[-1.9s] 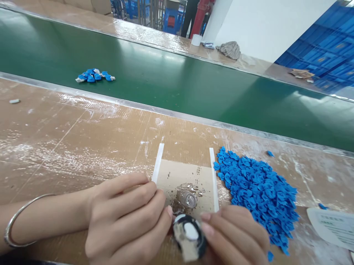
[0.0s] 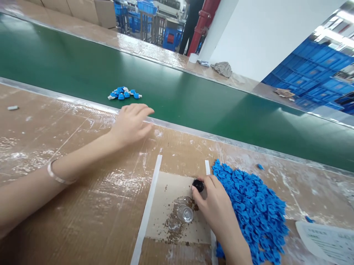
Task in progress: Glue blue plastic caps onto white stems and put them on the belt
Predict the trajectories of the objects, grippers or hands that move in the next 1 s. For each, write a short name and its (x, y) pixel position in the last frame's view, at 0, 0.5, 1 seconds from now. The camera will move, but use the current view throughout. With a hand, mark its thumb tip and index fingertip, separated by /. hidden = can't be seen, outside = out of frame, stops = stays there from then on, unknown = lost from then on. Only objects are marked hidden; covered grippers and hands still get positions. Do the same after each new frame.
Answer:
bunch of blue and white stem parts: (124, 93) (124, 93) (137, 93)
left hand: (150, 123)/(153, 114) (152, 105)/(154, 97) (146, 100)/(144, 97)

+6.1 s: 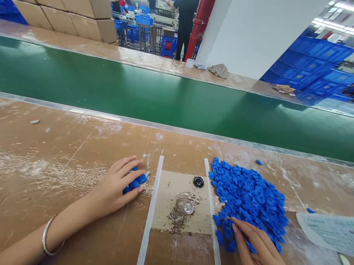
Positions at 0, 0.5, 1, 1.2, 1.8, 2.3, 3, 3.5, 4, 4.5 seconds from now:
bunch of blue and white stem parts: (133, 180) (125, 182) stops
white stem with blue head: (142, 178) (146, 184) (154, 212) (153, 213) (153, 212) (166, 224) (177, 236) (159, 234) (73, 196) (52, 188)
small blue plastic cap: hidden hidden hidden hidden (196, 216) (185, 213) (183, 240) (159, 232) (74, 194) (52, 186)
left hand: (139, 185)/(146, 175) (145, 192)/(155, 191) (153, 220)/(162, 205) (152, 213)/(159, 205) (154, 210)/(161, 204) (167, 224)/(169, 210) (180, 238)/(179, 217) (165, 240)/(165, 222) (80, 199)/(81, 187) (105, 196)/(109, 193)
right hand: (236, 234)/(233, 223) (224, 241)/(219, 232) (220, 255)/(212, 238) (224, 264)/(212, 241) (201, 223)/(205, 204) (191, 219)/(193, 202) (191, 247)/(199, 221) (186, 247)/(185, 229) (220, 226)/(218, 214) (224, 252)/(218, 238)

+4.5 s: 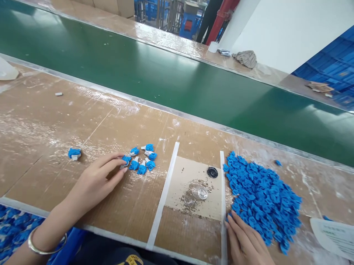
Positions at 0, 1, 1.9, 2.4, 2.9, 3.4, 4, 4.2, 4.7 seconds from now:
white stem with blue head: (126, 160) (151, 180) (189, 213) (179, 209) hidden hidden (93, 155) stops
white stem with blue head: (142, 169) (142, 169) (142, 169) (142, 169) (142, 169) (142, 169) (142, 171) (142, 174) (150, 186)
small blue plastic cap: (228, 217) (201, 194) (200, 215) (180, 207) hidden hidden (95, 154) stops
small blue plastic cap: hidden hidden hidden hidden hidden hidden (225, 211) (226, 213) (212, 201)
left hand: (122, 168)/(126, 166) (149, 185)/(149, 173) (192, 224)/(191, 201) (188, 217)/(187, 199) unknown
right hand: (230, 233)/(223, 221) (204, 199)/(206, 186) (205, 222)/(207, 201) (185, 223)/(187, 207) (238, 207)/(238, 203) (230, 212)/(228, 205) (228, 226)/(224, 213) (226, 221)/(226, 214) (214, 207)/(217, 194)

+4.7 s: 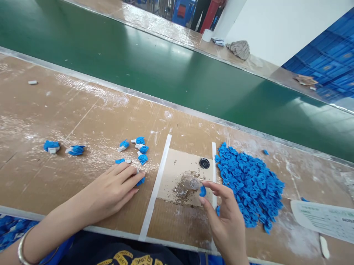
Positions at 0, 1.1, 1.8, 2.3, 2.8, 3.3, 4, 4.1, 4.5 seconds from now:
white stem with blue head: (140, 180) (177, 210) (168, 204) (89, 171) (87, 161) stops
white stem with blue head: (122, 161) (122, 161) (122, 161) (122, 161) (118, 166) (111, 167) (139, 185) (145, 190) (155, 201)
small blue plastic cap: (202, 191) (194, 206) (168, 202) (90, 170) (88, 160) stops
small blue plastic cap: hidden hidden hidden hidden (219, 216) (209, 204) (193, 185) (193, 186) (181, 200)
left hand: (136, 184)/(144, 178) (179, 204)/(182, 205) (183, 214)/(181, 208) (99, 173)/(95, 161) (120, 169)/(121, 160) (117, 167)/(119, 159) (144, 185)/(148, 174) (150, 191)/(153, 180) (162, 205)/(166, 189)
right hand: (205, 197)/(208, 185) (202, 216)/(201, 197) (171, 219)/(175, 211) (218, 214)/(216, 208) (221, 217)/(220, 211) unknown

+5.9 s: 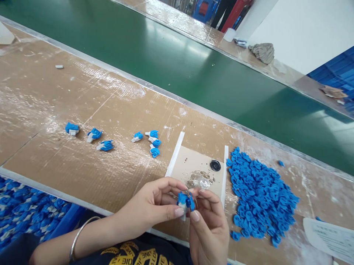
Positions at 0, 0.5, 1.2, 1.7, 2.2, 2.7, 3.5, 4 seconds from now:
white stem with blue head: (183, 202) (158, 190) hidden hidden (101, 142) stops
white stem with blue head: (138, 136) (138, 136) (138, 136) (138, 138) (147, 155) (164, 183) (183, 198) (185, 204)
small blue plastic cap: (191, 202) (159, 188) hidden hidden (102, 141) stops
small blue plastic cap: hidden hidden (225, 201) (226, 202) (214, 190) (204, 183) (209, 199) (196, 203)
left hand: (188, 210)/(189, 193) (166, 195)/(164, 186) (107, 146)/(113, 141) (137, 140)/(143, 136) (149, 161)/(151, 153) (166, 188)/(168, 182) (184, 201)/(184, 188) (188, 209)/(185, 186)
right hand: (193, 210)/(202, 195) (213, 201)/(214, 195) (231, 199)/(228, 194) (232, 218)/(220, 204) (217, 196)/(219, 185) (206, 190)/(207, 178) (211, 203)/(219, 193) (203, 209)/(206, 193)

